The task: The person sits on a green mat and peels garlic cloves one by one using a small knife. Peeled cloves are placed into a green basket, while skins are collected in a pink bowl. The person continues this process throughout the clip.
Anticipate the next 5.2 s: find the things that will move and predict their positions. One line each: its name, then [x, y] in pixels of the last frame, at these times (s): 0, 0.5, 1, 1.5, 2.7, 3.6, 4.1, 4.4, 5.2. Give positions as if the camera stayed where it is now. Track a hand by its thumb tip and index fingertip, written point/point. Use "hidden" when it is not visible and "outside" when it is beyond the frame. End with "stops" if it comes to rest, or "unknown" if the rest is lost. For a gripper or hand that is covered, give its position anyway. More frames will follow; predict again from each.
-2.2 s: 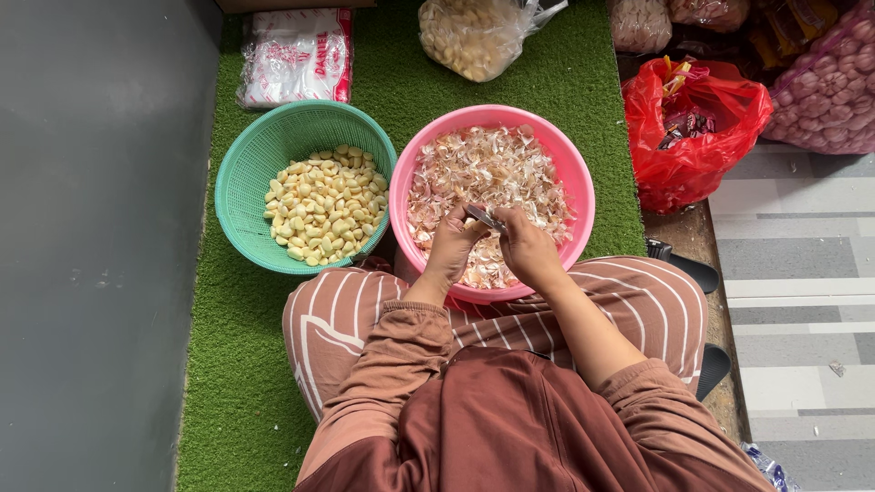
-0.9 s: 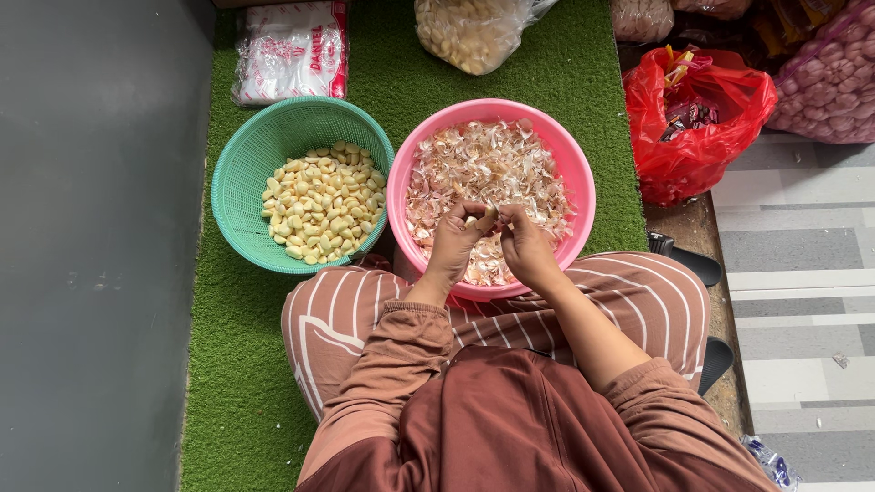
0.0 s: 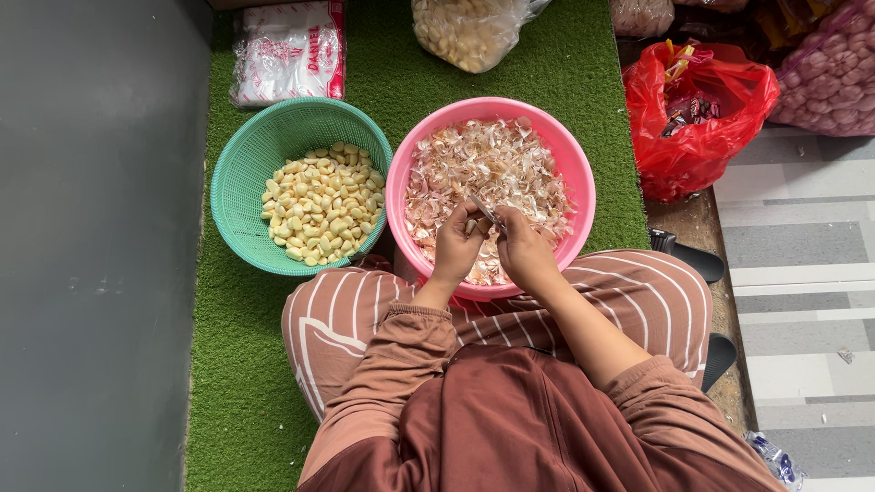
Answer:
small knife: [491, 217] [502, 209] [497, 216] [498, 216] [511, 207] [507, 217] [506, 222] [505, 223] [519, 206]
right hand: [503, 238]/[501, 210] [503, 229]/[502, 212] [508, 239]/[504, 209] [510, 240]/[505, 210] [513, 228]/[513, 203] [507, 233]/[505, 215] [514, 238]/[508, 209] [512, 236]/[510, 212] [518, 225]/[515, 204]

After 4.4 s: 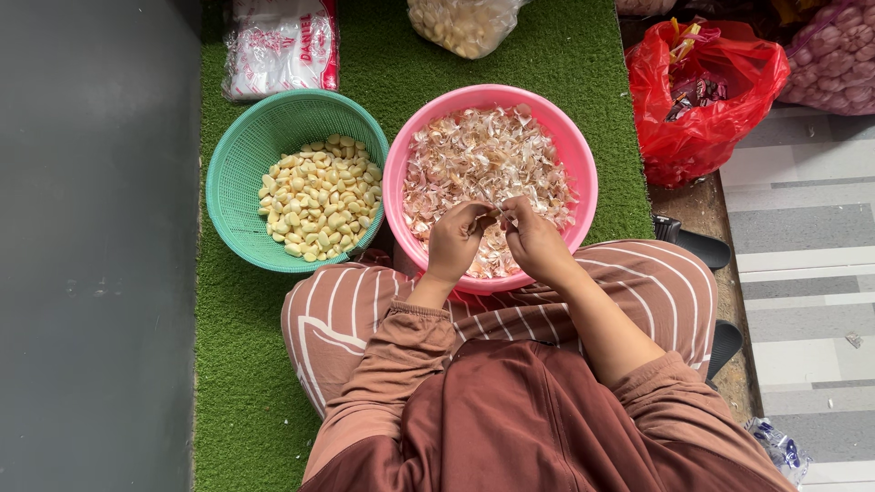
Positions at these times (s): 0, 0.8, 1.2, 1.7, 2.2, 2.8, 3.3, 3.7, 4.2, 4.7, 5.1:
small knife: [503, 216] [516, 199] [500, 214] [493, 216] [510, 209] [517, 193] [518, 195] [534, 190] [538, 193] [515, 202] [505, 211]
garlic clove: [492, 215] [489, 213] [485, 214] [484, 216] [493, 209] [462, 191] hidden hidden hidden hidden hidden
garlic clove: hidden hidden hidden hidden hidden hidden hidden [436, 195] [478, 207] [487, 213] [492, 210]
left hand: [490, 220]/[492, 209] [490, 218]/[491, 210] [489, 212]/[484, 204] [492, 218]/[486, 210] [494, 217]/[492, 205] [457, 195]/[460, 188] [351, 183]/[334, 178] [442, 194]/[439, 179] [482, 214]/[481, 198] [492, 215]/[485, 205] [495, 219]/[491, 209]
right hand: [510, 230]/[508, 205] [516, 218]/[513, 197] [507, 230]/[509, 197] [508, 233]/[505, 203] [510, 222]/[503, 203] [517, 211]/[519, 187] [514, 215]/[517, 217] [513, 222]/[520, 204] [511, 218]/[517, 218] [514, 224]/[511, 191] [514, 230]/[506, 201]

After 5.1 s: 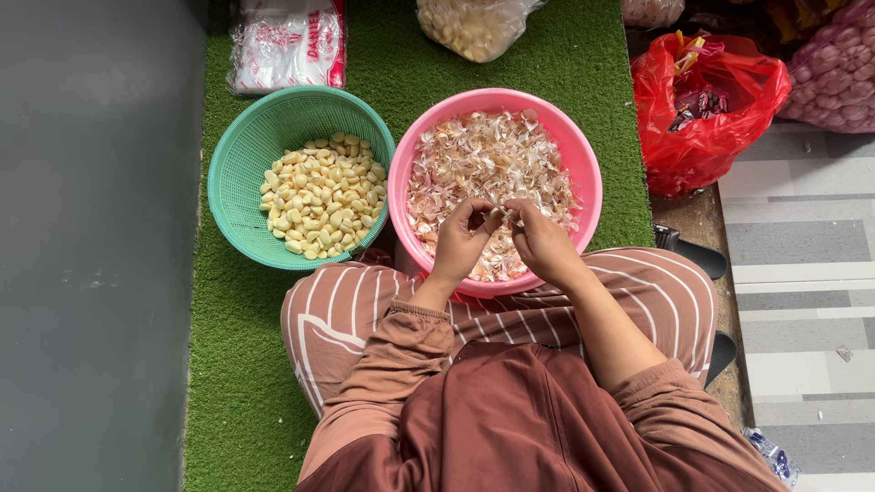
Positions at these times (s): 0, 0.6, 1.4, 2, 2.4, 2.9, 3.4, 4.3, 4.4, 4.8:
small knife: [509, 212] [518, 199] [512, 213] [514, 211] [517, 206] [521, 200] [528, 204] [509, 217] stops
right hand: [517, 231]/[511, 203] [511, 225]/[512, 216] [508, 230]/[505, 205] [507, 229]/[513, 216] [509, 229]/[509, 217] [517, 219]/[517, 215] [516, 210]/[529, 218] [515, 235]/[510, 212] stops

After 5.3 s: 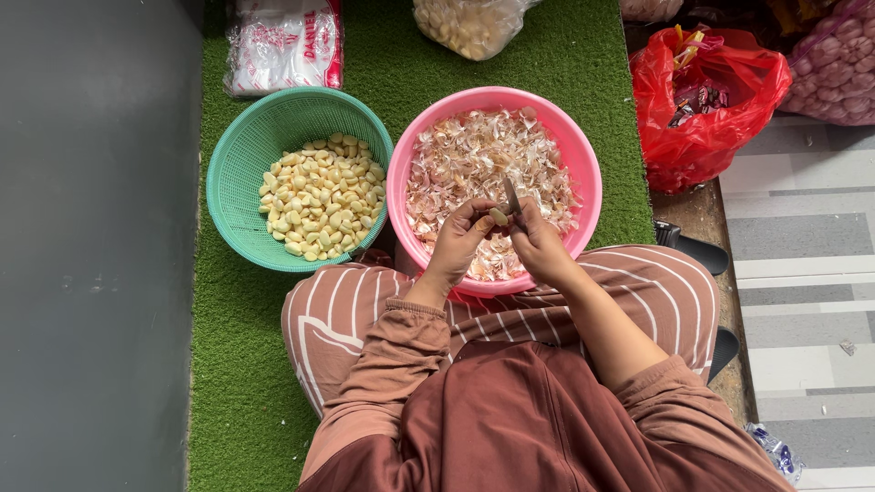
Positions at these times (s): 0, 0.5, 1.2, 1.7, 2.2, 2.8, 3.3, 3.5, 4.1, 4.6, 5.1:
small knife: [514, 201] [510, 212] [505, 223] [506, 219] [524, 195] [510, 210] [499, 220] [500, 218] [524, 211] [536, 204] [531, 221]
garlic clove: [498, 216] [495, 213] [495, 216] [497, 215] [491, 208] [495, 211] [489, 222] [492, 219] [480, 205] [479, 204] [504, 224]
left hand: [493, 217]/[499, 206] [500, 225]/[496, 206] [499, 225]/[496, 205] [496, 224]/[495, 208] [494, 217]/[492, 197] [500, 222]/[493, 205] [500, 228]/[492, 209] [501, 226]/[493, 214] [476, 208]/[477, 202] [473, 207]/[478, 198] [497, 221]/[501, 217]
right hand: [511, 227]/[508, 215] [515, 228]/[517, 207] [510, 236]/[511, 210] [508, 235]/[509, 211] [523, 213]/[527, 196] [510, 229]/[512, 201] [516, 237]/[511, 208] [514, 234]/[512, 214] [519, 225]/[519, 209] [529, 211]/[533, 193] [519, 216]/[519, 215]

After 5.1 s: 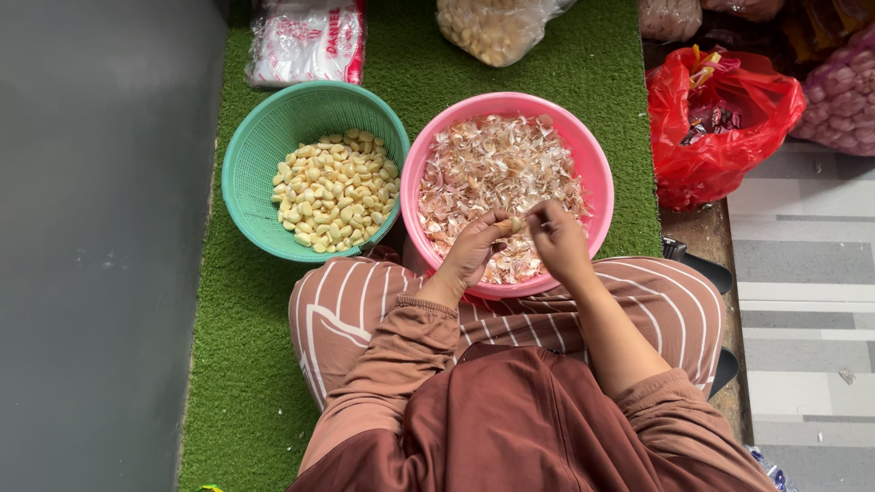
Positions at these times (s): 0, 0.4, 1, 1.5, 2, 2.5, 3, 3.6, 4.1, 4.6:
small knife: [541, 224] [546, 210] [608, 185] [577, 197] [573, 197] [580, 196] [580, 201] [577, 196] [574, 196] [569, 198]
garlic clove: [514, 225] [472, 198] hidden hidden hidden hidden hidden hidden hidden hidden
left hand: [507, 223]/[511, 218] [472, 198]/[474, 196] [318, 166]/[317, 163] [460, 178]/[446, 154] [507, 212]/[499, 186] [517, 218]/[506, 188] [438, 180]/[414, 184] [451, 182]/[439, 195] [465, 184]/[473, 202] [498, 219]/[501, 198]
right hand: [530, 219]/[530, 218] [535, 220]/[538, 194] [569, 212]/[592, 176] [552, 213]/[565, 188] [554, 217]/[563, 193] [558, 213]/[569, 188] [559, 218]/[569, 191] [557, 214]/[566, 190] [554, 214]/[562, 190] [552, 219]/[560, 189]

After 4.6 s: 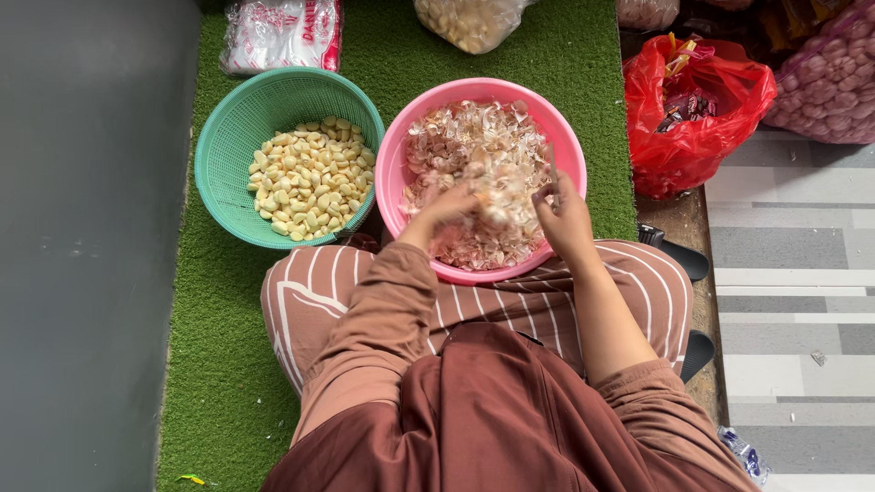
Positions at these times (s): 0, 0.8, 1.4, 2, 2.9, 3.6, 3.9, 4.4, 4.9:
small knife: [554, 180] [532, 204] [512, 204] [506, 207] [539, 186] [540, 187] [530, 190] [506, 191] [496, 198]
garlic bulb: hidden [499, 243] [492, 204] [494, 215] [504, 217] [504, 206] [498, 217] hidden hidden
garlic clove: hidden hidden hidden hidden hidden [518, 201] [511, 213] [491, 198] [488, 197]
left hand: [484, 203]/[487, 182] [487, 248]/[499, 230] [494, 215]/[495, 198] [505, 230]/[497, 195] [513, 240]/[504, 198] [506, 224]/[503, 195] [506, 224]/[509, 203] [493, 202]/[486, 191] [494, 206]/[485, 189]
right hand: [537, 202]/[545, 172] [517, 212]/[518, 187] [507, 218]/[507, 195] [507, 224]/[505, 205] [528, 190]/[521, 206] [528, 190]/[522, 206] [520, 201]/[508, 194] [508, 209]/[504, 196] [505, 222]/[503, 188]

